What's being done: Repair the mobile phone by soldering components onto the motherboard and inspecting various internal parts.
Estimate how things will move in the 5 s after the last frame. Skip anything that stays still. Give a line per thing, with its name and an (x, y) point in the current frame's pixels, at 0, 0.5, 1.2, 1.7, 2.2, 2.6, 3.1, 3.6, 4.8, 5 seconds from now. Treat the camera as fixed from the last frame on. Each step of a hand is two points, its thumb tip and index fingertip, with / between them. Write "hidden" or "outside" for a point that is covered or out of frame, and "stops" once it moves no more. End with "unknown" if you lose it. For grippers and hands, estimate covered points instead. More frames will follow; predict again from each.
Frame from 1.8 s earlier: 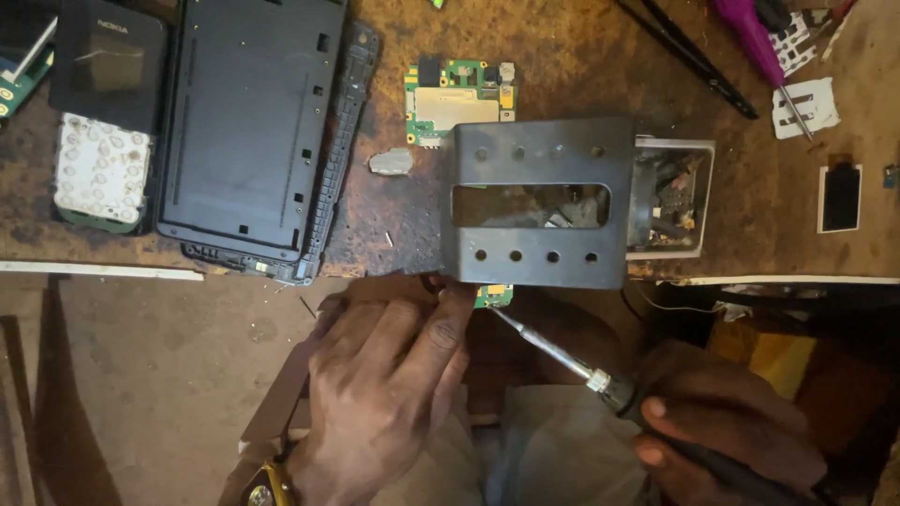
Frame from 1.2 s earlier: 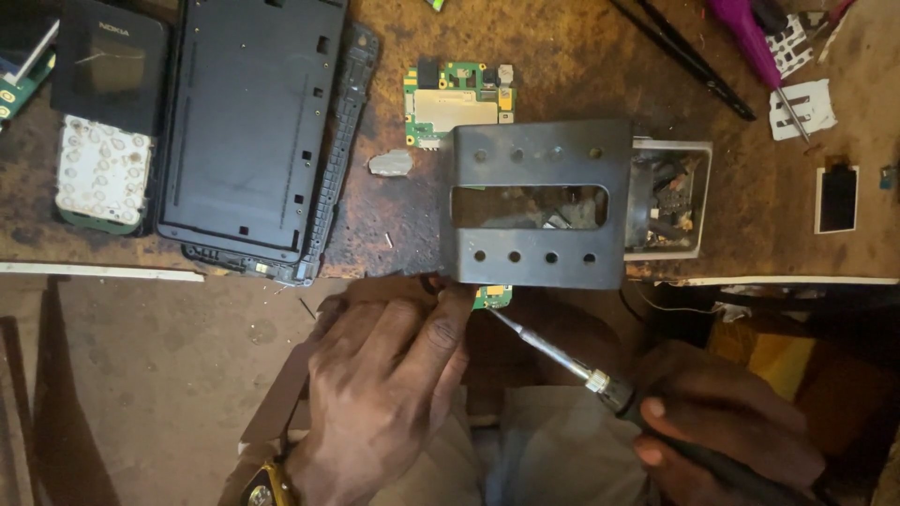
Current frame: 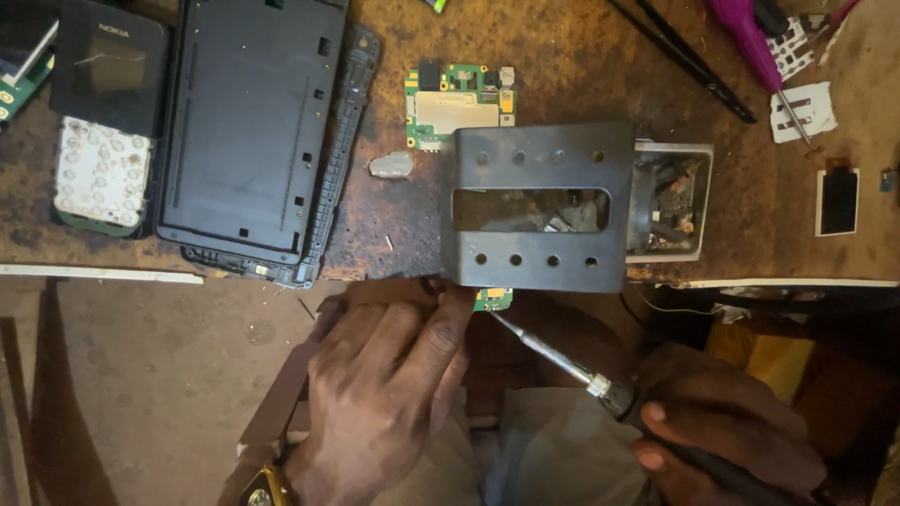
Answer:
black-handled soldering iron: (627, 405) (627, 407) (639, 398) (639, 397) (637, 398) (635, 399) (637, 402) (638, 399) (641, 402) (646, 400)
right hand: (633, 445)/(646, 411) (635, 447)/(645, 412) (651, 443)/(661, 398) (654, 435)/(667, 400) (649, 451)/(665, 410) (643, 449)/(661, 405) (659, 448)/(666, 402) stops

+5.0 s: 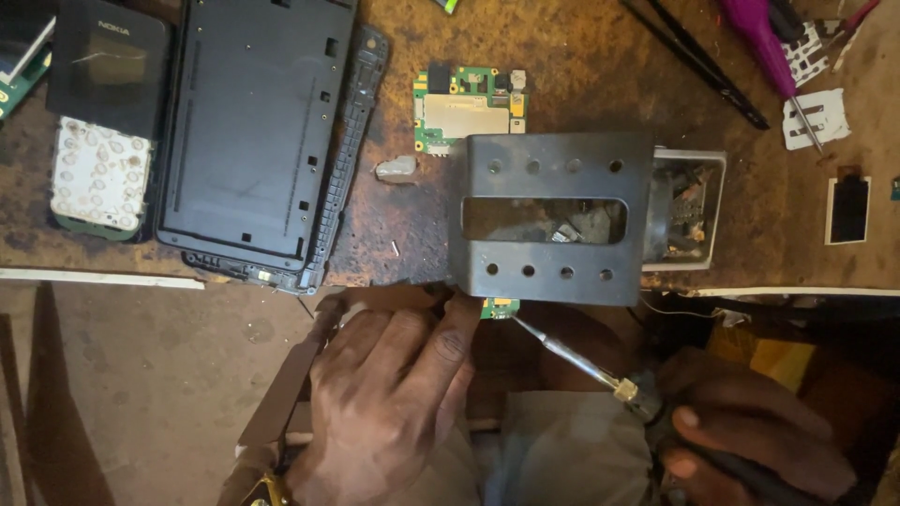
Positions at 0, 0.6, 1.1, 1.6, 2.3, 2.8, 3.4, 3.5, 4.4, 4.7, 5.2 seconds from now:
black-handled soldering iron: (651, 408) (644, 409) (667, 424) (724, 387) (793, 344) (639, 431) (615, 481) (610, 478) (535, 408) (522, 401) (516, 398)
left hand: (457, 330)/(473, 298) (458, 330)/(474, 298) (456, 330)/(474, 297) (454, 345)/(463, 301) (437, 348)/(448, 314) (367, 327)/(388, 314) (396, 273)/(385, 240) (393, 269)/(391, 242) (318, 297)/(334, 269) (278, 295)/(305, 267) (249, 284)/(273, 270)
right hand: (669, 454)/(678, 410) (663, 459)/(668, 417) (689, 480)/(705, 427) unknown

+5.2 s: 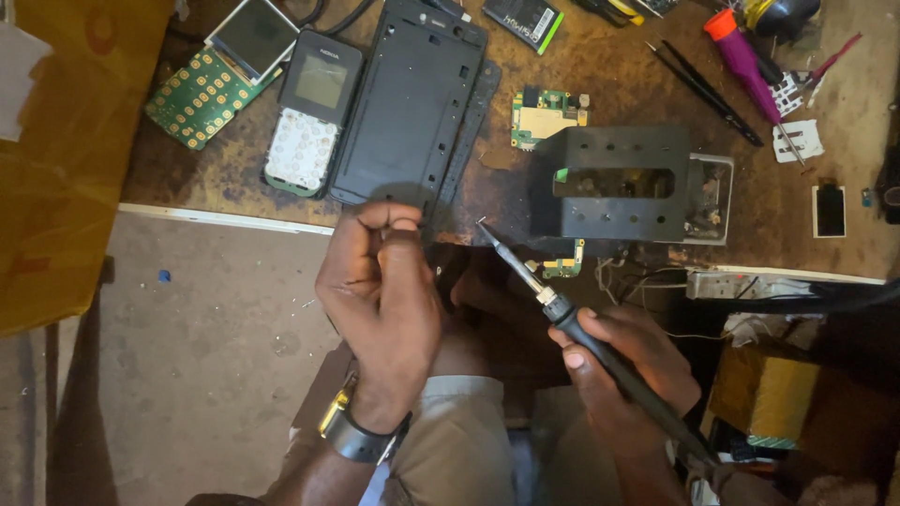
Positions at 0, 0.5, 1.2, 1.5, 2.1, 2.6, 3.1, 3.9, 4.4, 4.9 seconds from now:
black-handled soldering iron: (582, 336) (598, 328) (581, 341) (577, 339) (594, 331) (616, 310) (662, 336) (673, 354) (679, 370) (689, 360)
left hand: (396, 231)/(417, 220) (397, 229)/(419, 220) (398, 228)/(418, 218) (398, 227)/(417, 217) (398, 228)/(419, 217) (410, 236)/(432, 222) (432, 243)/(450, 236) (448, 252)/(467, 241) (506, 279)/(530, 269) (539, 286)/(544, 251)
right hand: (567, 346)/(583, 318) (601, 353)/(604, 315) (571, 355)/(584, 324) (566, 354)/(581, 324) (598, 355)/(604, 312) (653, 324)/(625, 296) (704, 354)/(676, 325) (707, 371)/(688, 342) (700, 393)/(695, 358) (707, 381)/(700, 345)

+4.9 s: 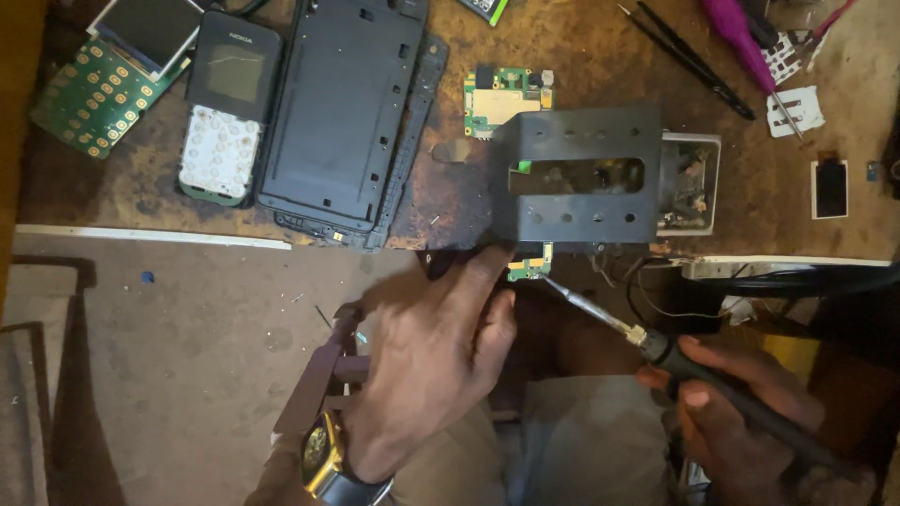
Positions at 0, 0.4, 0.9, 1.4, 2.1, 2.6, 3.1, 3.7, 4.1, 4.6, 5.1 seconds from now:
right hand: (692, 384)/(686, 342) (688, 377)/(686, 336) (684, 379)/(684, 334) (674, 377)/(680, 334) (675, 383)/(682, 340) (687, 385)/(679, 337) (678, 385)/(686, 341) (676, 387)/(684, 340) (667, 402)/(677, 356) (667, 408)/(674, 360) (664, 403)/(671, 361)

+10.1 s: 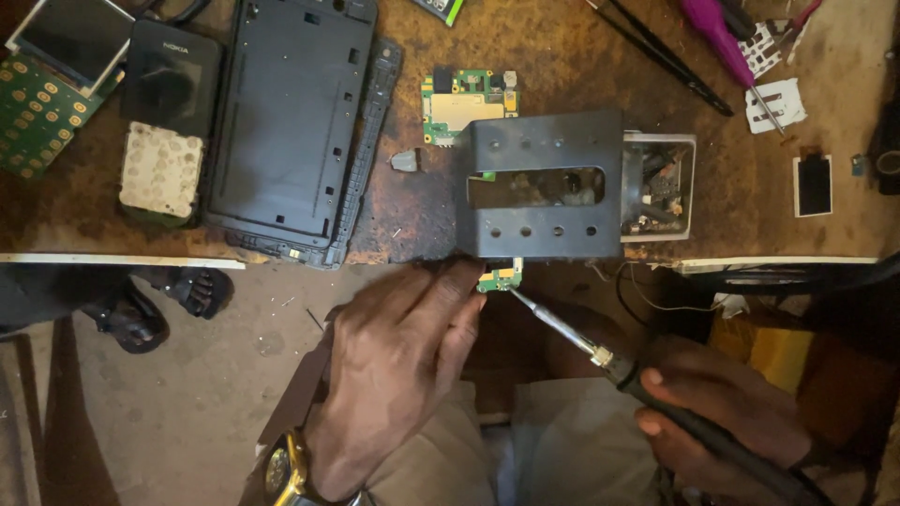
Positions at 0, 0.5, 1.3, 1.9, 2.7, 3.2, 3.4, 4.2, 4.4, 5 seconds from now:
left hand: (475, 295)/(475, 275) (474, 294)/(475, 278) (471, 310)/(479, 282) (474, 320)/(478, 308) (471, 307)/(477, 282) (468, 305)/(475, 281) (467, 305)/(476, 282) (466, 302)/(474, 285) (466, 303)/(477, 284) (459, 307)/(476, 280)

